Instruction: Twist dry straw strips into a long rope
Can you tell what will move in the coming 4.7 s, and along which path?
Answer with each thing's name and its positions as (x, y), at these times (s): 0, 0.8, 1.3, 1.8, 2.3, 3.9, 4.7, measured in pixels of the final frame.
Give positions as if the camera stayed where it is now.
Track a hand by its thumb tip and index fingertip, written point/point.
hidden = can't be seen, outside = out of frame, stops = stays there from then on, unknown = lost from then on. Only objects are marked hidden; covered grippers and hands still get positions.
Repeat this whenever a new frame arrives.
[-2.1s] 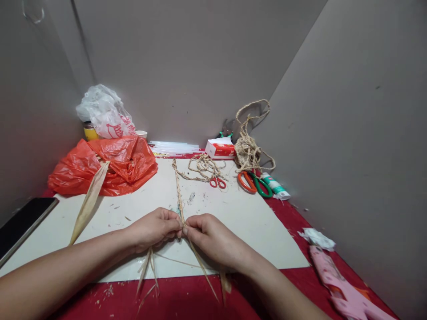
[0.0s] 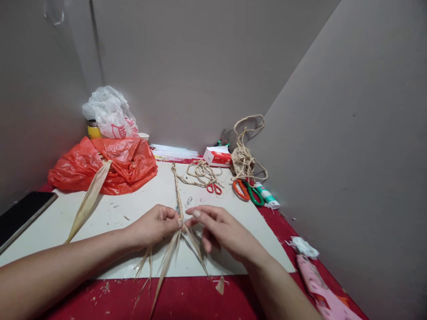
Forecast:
partly braided straw rope with loose ends: (181, 218) (181, 215) (182, 213) (179, 215) (179, 216) (174, 202) (172, 210)
wide dry straw strip: (89, 200) (89, 200) (89, 200) (89, 200) (89, 200) (135, 144) (184, 265)
left hand: (189, 224)/(182, 233) (187, 232)/(189, 239) (182, 213)/(180, 215) (180, 225)/(180, 239) (185, 221)/(181, 229) (181, 230)/(176, 233) (177, 227)/(177, 228)
right hand: (192, 212)/(188, 221) (179, 226)/(189, 238) (182, 224)/(182, 233) (179, 231)/(182, 243) (188, 229)/(192, 241) (149, 105)/(159, 111) (179, 240)/(180, 242)

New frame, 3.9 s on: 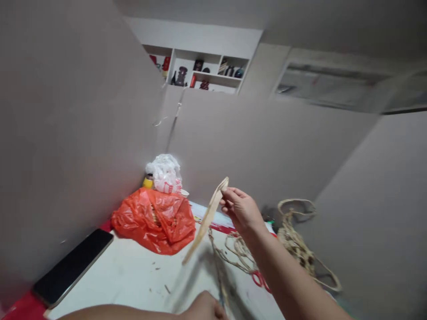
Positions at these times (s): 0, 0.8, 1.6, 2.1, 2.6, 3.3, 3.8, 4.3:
partly braided straw rope with loose ends: (221, 284) (225, 298) (230, 275) (237, 279) (228, 301) (218, 292) stops
wide dry straw strip: (207, 219) outside outside outside outside outside outside outside
left hand: outside outside outside outside (236, 318)/(227, 318) (226, 306)/(223, 313) stops
right hand: (219, 188)/(224, 191) outside (235, 301)/(232, 293) outside outside outside outside outside

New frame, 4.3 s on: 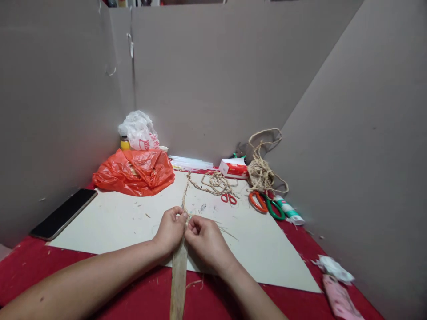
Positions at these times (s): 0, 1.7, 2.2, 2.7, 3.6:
partly braided straw rope with loose ends: (184, 208) (184, 217) (185, 217) (182, 212) (185, 211)
wide dry straw strip: (179, 277) (247, 285) (209, 216) (112, 199) (112, 199)
right hand: (188, 229)/(192, 236) (203, 236)/(202, 232) (170, 178)/(185, 187) (169, 175)/(166, 178) (187, 228)/(194, 237)

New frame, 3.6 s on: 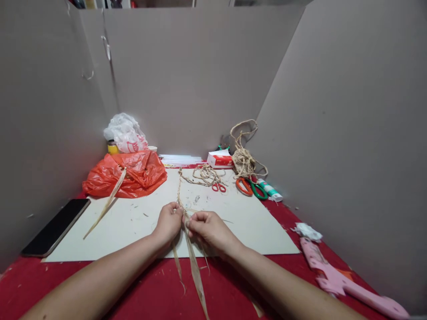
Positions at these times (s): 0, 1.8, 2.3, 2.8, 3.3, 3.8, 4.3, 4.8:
thin split straw strip: hidden hidden (139, 156) (91, 215) stops
thin split straw strip: hidden hidden (149, 199) (196, 244) (222, 239) (226, 261) (225, 259) (229, 253)
right hand: (184, 221)/(192, 228) (191, 237)/(189, 238) (129, 163)/(142, 172) (172, 196)/(168, 197) (205, 204)/(204, 206) (189, 211)/(192, 211) (190, 211)/(191, 209) (195, 211)/(196, 214)

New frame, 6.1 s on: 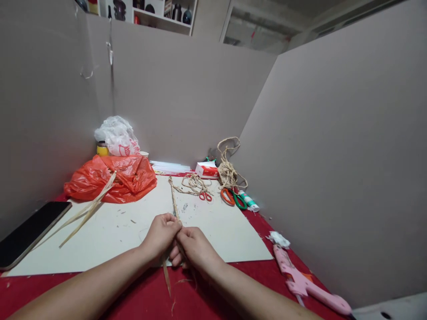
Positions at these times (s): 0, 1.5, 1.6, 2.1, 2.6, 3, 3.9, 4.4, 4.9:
thin split straw strip: (193, 276) (147, 288) (149, 290) (152, 286) (145, 304) (148, 287) hidden hidden hidden
left hand: (182, 221)/(179, 228) (181, 225)/(181, 224) (182, 226)/(181, 227) (173, 230)/(175, 235) (186, 243)/(184, 234) (174, 222)/(174, 226) (178, 226)/(173, 234) stops
right hand: (174, 232)/(171, 244) (175, 221)/(178, 232) (174, 223)/(178, 234) (175, 230)/(178, 233) (175, 228)/(182, 233) (174, 227)/(177, 232) (181, 229)/(186, 241) (175, 259)/(180, 273) (173, 220)/(176, 234)

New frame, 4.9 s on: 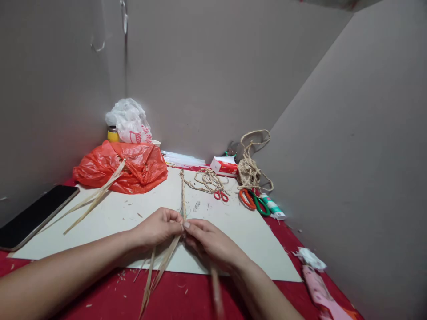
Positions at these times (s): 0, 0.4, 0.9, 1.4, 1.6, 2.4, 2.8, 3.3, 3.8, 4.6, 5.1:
left hand: (191, 229)/(184, 234) (186, 233)/(187, 242) (182, 236)/(178, 248) (189, 272)/(188, 284) (182, 220)/(184, 222) (187, 235)/(180, 242) (186, 234)/(179, 242) (190, 237)/(182, 239) (190, 238)/(184, 242) (200, 251)/(194, 241) (188, 228)/(188, 240)
right hand: (184, 221)/(186, 237) (183, 226)/(190, 248) (183, 231)/(190, 247) (183, 233)/(184, 242) (186, 230)/(187, 240) (191, 236)/(193, 248) (191, 250)/(193, 265) (196, 250)/(196, 264) (184, 229)/(192, 248) (182, 230)/(189, 251) (184, 231)/(191, 245)

